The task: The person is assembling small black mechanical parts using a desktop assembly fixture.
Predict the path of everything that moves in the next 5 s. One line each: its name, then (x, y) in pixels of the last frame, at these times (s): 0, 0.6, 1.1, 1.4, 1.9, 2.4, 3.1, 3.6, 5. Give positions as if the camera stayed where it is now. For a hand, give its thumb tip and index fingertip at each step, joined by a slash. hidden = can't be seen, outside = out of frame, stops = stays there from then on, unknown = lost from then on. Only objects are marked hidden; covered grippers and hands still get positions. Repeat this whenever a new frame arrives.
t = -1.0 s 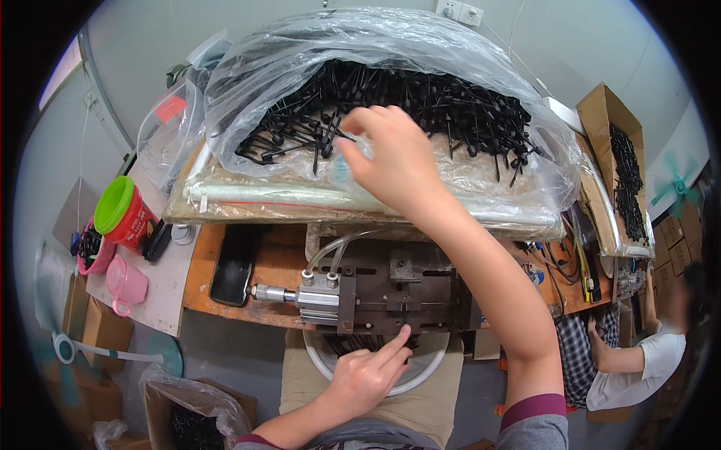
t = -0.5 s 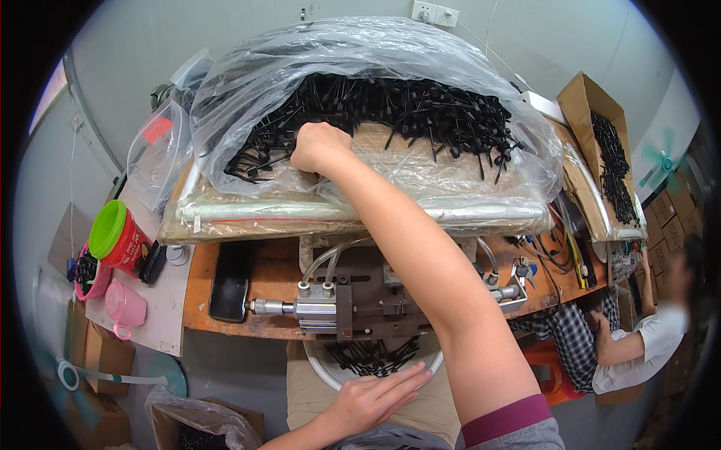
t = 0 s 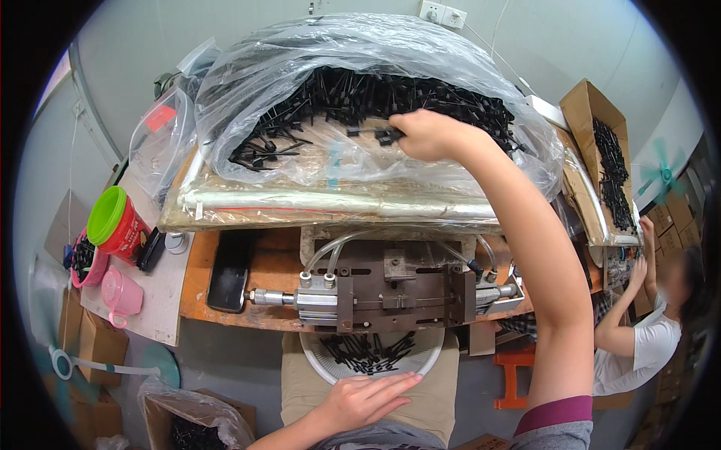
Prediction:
small bunch of black plastic stems: (381, 134) (418, 173) (458, 154) (493, 170) (422, 330) (456, 335) (465, 335) (481, 330) (400, 292)
bunch of black plastic stems with knob heads: hidden (401, 169) (419, 174) stops
black plastic stem: hidden hidden hidden hidden (413, 360) (399, 296) (399, 304) hidden hidden
black plastic stem: hidden hidden hidden hidden hidden (421, 344) (407, 317) (399, 299) hidden
left hand: (404, 399)/(416, 375) (405, 398)/(416, 379) (410, 404)/(420, 376) (397, 379)/(396, 356) (408, 377)/(412, 358) (394, 348)/(394, 333) (424, 384)/(431, 357) (398, 348)/(398, 335) (406, 404)/(405, 384)
right hand: (403, 144)/(396, 131) (433, 185)/(437, 172) (466, 168)/(459, 149) (493, 160)/(485, 165) (413, 340)/(405, 339) (448, 341)/(446, 331) (470, 332)/(462, 329) (496, 338)/(472, 307) (403, 342)/(404, 328)

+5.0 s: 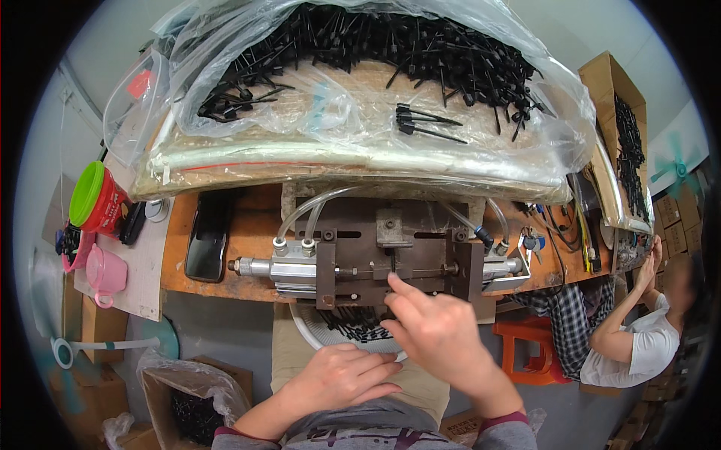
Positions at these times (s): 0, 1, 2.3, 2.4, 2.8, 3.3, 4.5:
bunch of black plastic stems with knob heads: (422, 121) (404, 316) (434, 335) (431, 334) (455, 329) (429, 297) (388, 266)
black plastic stem: hidden hidden (418, 354) (413, 356) (391, 263) (393, 263) hidden
left hand: (396, 388)/(396, 366) (385, 351)/(385, 323) (415, 367)/(421, 338) (413, 368)/(417, 344) (388, 321)/(393, 307) (388, 323)/(390, 307) outside
right hand: (395, 319)/(397, 304) (406, 319)/(390, 289) (432, 328)/(429, 306) (424, 327)/(421, 305) (422, 339)/(457, 293) (416, 330)/(430, 313) (394, 323)/(392, 314)

